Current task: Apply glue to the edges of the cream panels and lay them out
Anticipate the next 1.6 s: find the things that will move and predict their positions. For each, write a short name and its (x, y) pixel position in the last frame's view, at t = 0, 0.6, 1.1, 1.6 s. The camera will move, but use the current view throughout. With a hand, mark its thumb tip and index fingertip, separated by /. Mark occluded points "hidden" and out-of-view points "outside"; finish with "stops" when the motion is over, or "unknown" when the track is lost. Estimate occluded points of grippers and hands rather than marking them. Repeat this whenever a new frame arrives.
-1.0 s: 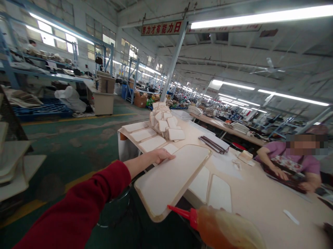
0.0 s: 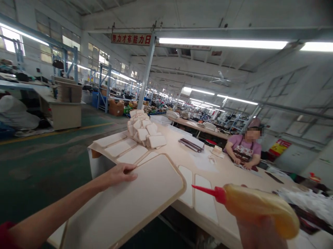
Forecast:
glue bottle with red nozzle: (256, 207) (204, 196) (226, 208) (249, 221)
cream panel: (127, 204) (145, 203) (157, 200) (187, 212)
left hand: (140, 177)/(142, 176) (151, 178)/(150, 179) (157, 188)/(164, 179) (187, 197)/(192, 189)
right hand: (265, 211)/(264, 194) (211, 200)/(218, 191) unknown

